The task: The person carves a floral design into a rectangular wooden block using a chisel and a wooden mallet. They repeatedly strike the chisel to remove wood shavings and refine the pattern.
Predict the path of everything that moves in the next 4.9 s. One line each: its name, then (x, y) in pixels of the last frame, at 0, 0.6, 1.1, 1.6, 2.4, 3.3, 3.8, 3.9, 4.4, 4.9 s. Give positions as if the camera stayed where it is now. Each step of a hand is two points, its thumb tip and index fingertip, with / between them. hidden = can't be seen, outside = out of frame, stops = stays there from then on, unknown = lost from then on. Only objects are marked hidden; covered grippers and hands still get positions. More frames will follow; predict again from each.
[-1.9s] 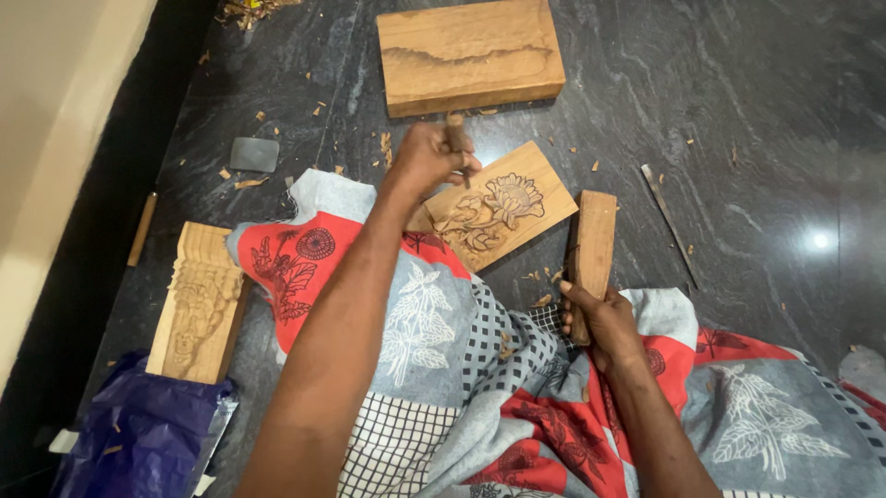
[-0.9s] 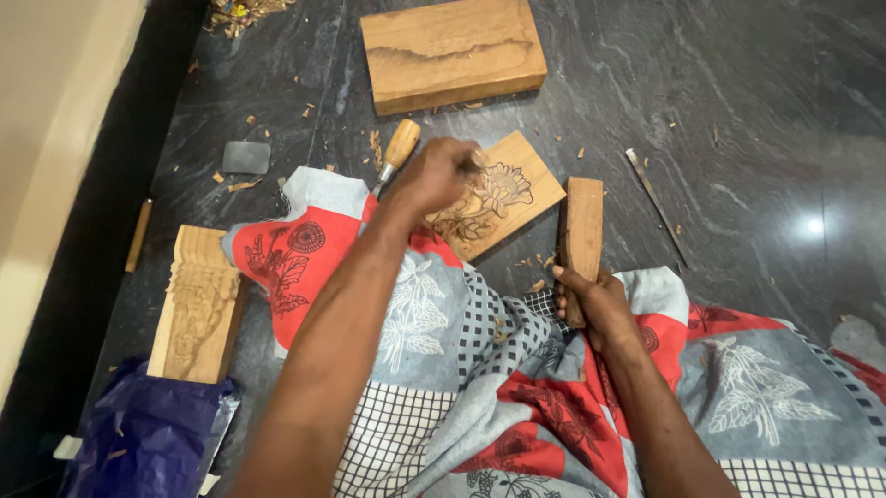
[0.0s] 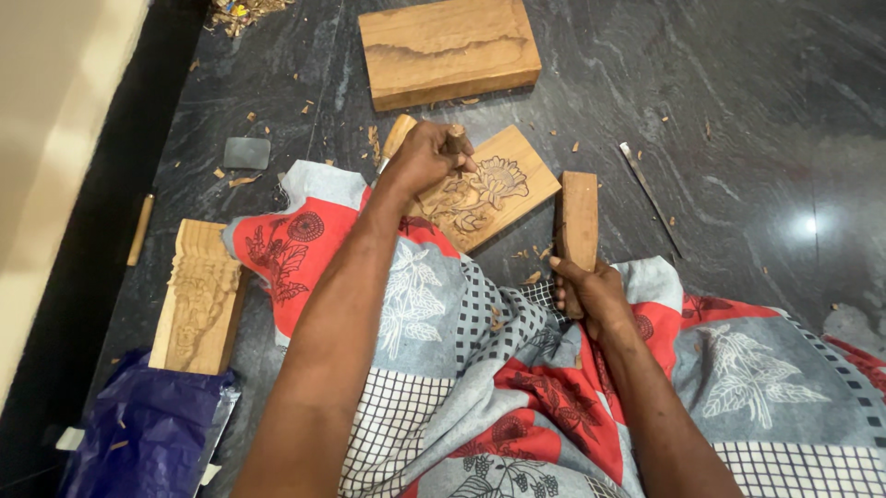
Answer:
wooden mallet: (577, 238) (606, 186) (595, 186) (597, 168) (591, 181) (520, 174) (550, 164) (554, 161) (522, 170) (575, 151)
right hand: (554, 262)/(560, 263) (560, 243)/(587, 235) (553, 248)/(585, 239) (548, 233)/(589, 225) (549, 244)/(583, 235) (532, 229)/(565, 207) (539, 225)/(584, 213) (540, 221)/(586, 208) (535, 220)/(564, 203) (554, 214)/(604, 210)

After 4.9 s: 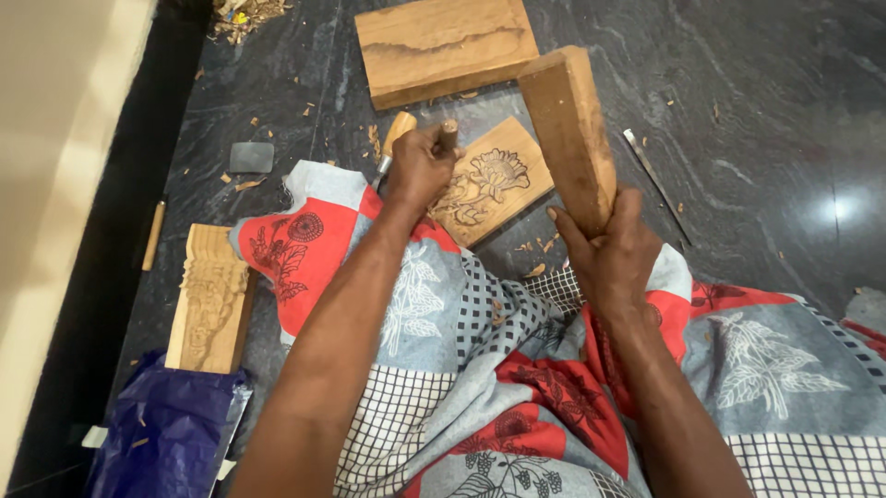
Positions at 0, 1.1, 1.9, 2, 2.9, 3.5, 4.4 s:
small chisel with dark wooden handle: (446, 141) (461, 157) (438, 143) (439, 144) (446, 151) (438, 139) (422, 127)
wooden mallet: (573, 145) (509, 167) (572, 145) (569, 143) (552, 158) (565, 144) (574, 144)
left hand: (461, 148)/(453, 146) (463, 164)/(472, 157) (454, 158)/(443, 150) (454, 156)/(444, 148) (446, 149)/(449, 144) (450, 152)/(444, 144) (434, 142)/(432, 139)
right hand: (554, 211)/(606, 205) (532, 221)/(559, 195) (555, 210)/(606, 197) (554, 211)/(604, 196) (542, 217)/(587, 207) (549, 212)/(601, 193) (550, 213)/(596, 206)

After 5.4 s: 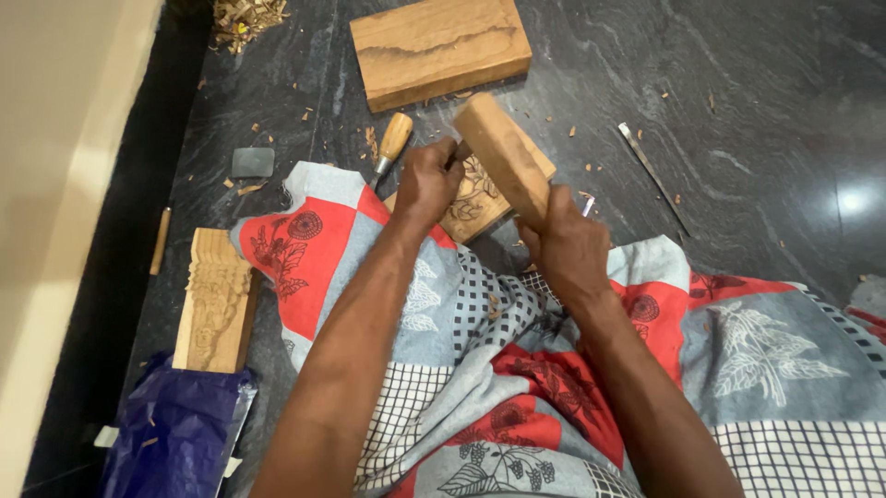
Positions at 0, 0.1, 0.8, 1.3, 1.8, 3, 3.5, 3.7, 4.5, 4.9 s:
small chisel with dark wooden handle: (458, 154) (450, 150) (428, 142) (442, 150) (469, 165) (352, 87) (360, 88) (360, 96) (356, 123) (360, 120)
wooden mallet: (507, 163) (526, 158) (553, 147) (553, 144) (533, 164) (553, 197) (550, 197) (554, 198) (568, 207) (570, 208)
left hand: (459, 164)/(460, 156) (446, 148)/(448, 137) (445, 153)/(436, 144) (453, 160)/(447, 154) (466, 174)/(462, 168) (364, 75)/(359, 70) (367, 82)/(362, 80) (368, 88)/(360, 83) (351, 102)/(357, 107) (351, 96)/(358, 102)
right hand: (524, 214)/(558, 193) (529, 217)/(566, 198) (539, 212)/(586, 195) (538, 212)/(588, 193) (525, 226)/(564, 208) (529, 222)/(533, 233) (527, 223)/(531, 231) (528, 224)/(533, 233) (542, 231)/(546, 239) (543, 233)/(547, 241)

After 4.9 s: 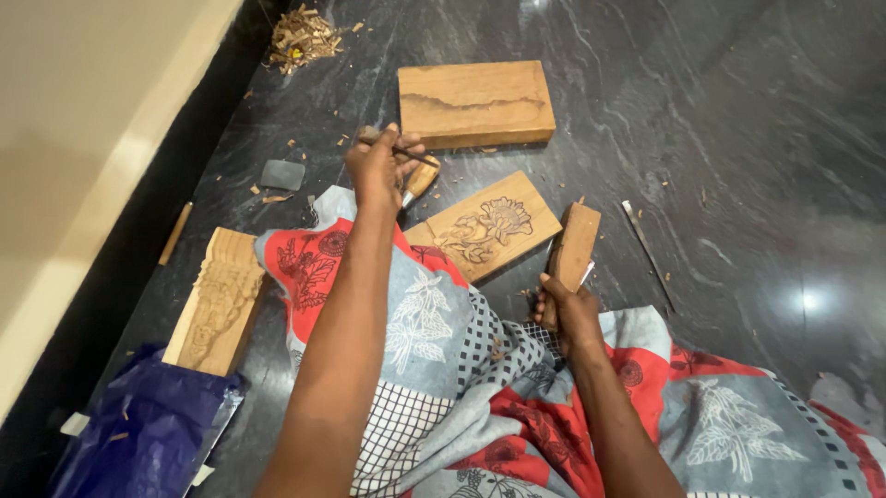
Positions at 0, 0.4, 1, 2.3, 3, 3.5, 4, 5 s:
small chisel with dark wooden handle: (396, 148) (400, 143) (405, 148) (410, 150) (418, 149) (397, 145) (426, 153) (443, 158)
left hand: (393, 126)/(398, 132) (398, 121)/(407, 131) (407, 136)/(413, 134) (411, 138)/(416, 135) (433, 144)/(430, 147) (403, 129)/(405, 136) (428, 141)/(427, 140) (451, 157)/(450, 151)

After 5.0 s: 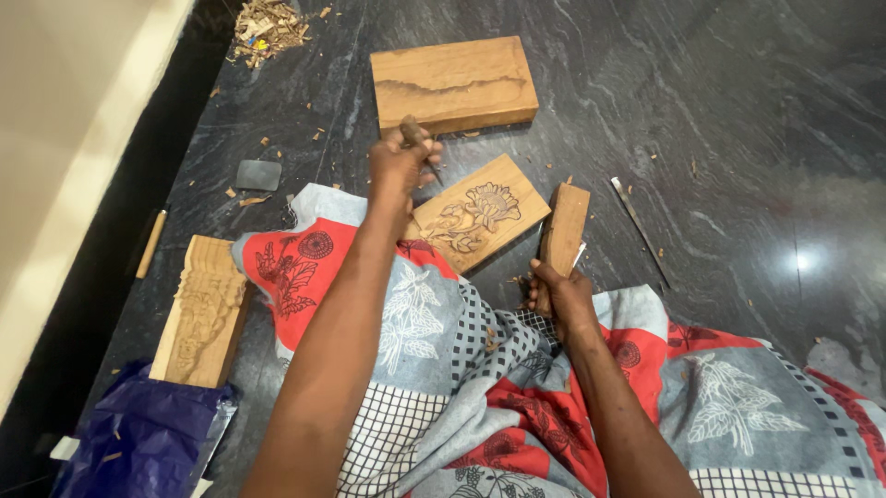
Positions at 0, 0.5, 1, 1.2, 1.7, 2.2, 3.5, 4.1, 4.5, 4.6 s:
small chisel with dark wooden handle: (421, 147) (443, 155) (442, 151) (440, 152) (438, 141) (430, 138) (441, 148) stops
left hand: (428, 145)/(427, 138) (453, 158)/(448, 152) (452, 155)/(445, 149) (451, 162)/(442, 155) (445, 149)/(446, 144) (440, 142)/(439, 137) (447, 151)/(444, 141) (446, 142)/(446, 142) (451, 141)/(451, 145) (452, 141)/(452, 146)

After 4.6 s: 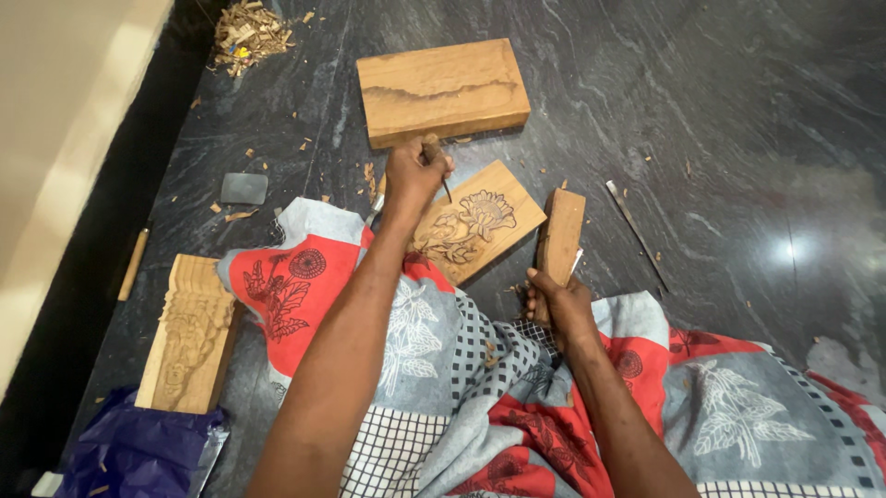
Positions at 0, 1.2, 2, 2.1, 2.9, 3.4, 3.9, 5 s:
small chisel with dark wooden handle: (436, 162) (438, 165) (435, 164) (435, 165) (437, 141) (447, 144) stops
left hand: (442, 152)/(442, 157) (452, 168)/(443, 165) (445, 176)/(440, 179) (444, 177)/(440, 180) (451, 162)/(447, 159) (459, 166)/(455, 160) stops

